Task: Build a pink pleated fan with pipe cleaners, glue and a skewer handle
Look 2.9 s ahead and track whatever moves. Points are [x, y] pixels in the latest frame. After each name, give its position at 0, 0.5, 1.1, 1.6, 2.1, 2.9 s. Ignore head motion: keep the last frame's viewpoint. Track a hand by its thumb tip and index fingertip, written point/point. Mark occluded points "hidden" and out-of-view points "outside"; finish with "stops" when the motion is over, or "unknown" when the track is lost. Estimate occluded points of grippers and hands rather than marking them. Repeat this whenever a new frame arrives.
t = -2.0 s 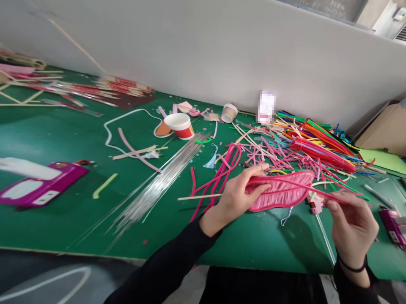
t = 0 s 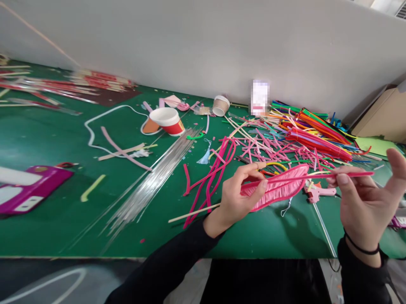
pink pleated fan with skewer handle: [278, 187] [279, 186] [279, 187] [281, 188] [283, 187] [291, 190]
pink pipe cleaner: [317, 177] [318, 175] [318, 171] [320, 168] [319, 164] [324, 169]
left hand: [264, 181]/[262, 170] [264, 181]/[263, 169] [266, 183]/[269, 173] [266, 186]/[269, 174] [269, 188]/[271, 177] [280, 185]/[280, 159]
right hand: [336, 175]/[376, 150] [329, 177]/[335, 175] [328, 171]/[335, 168] [338, 166]/[338, 163] [334, 165]/[331, 161] [336, 169]/[335, 166]

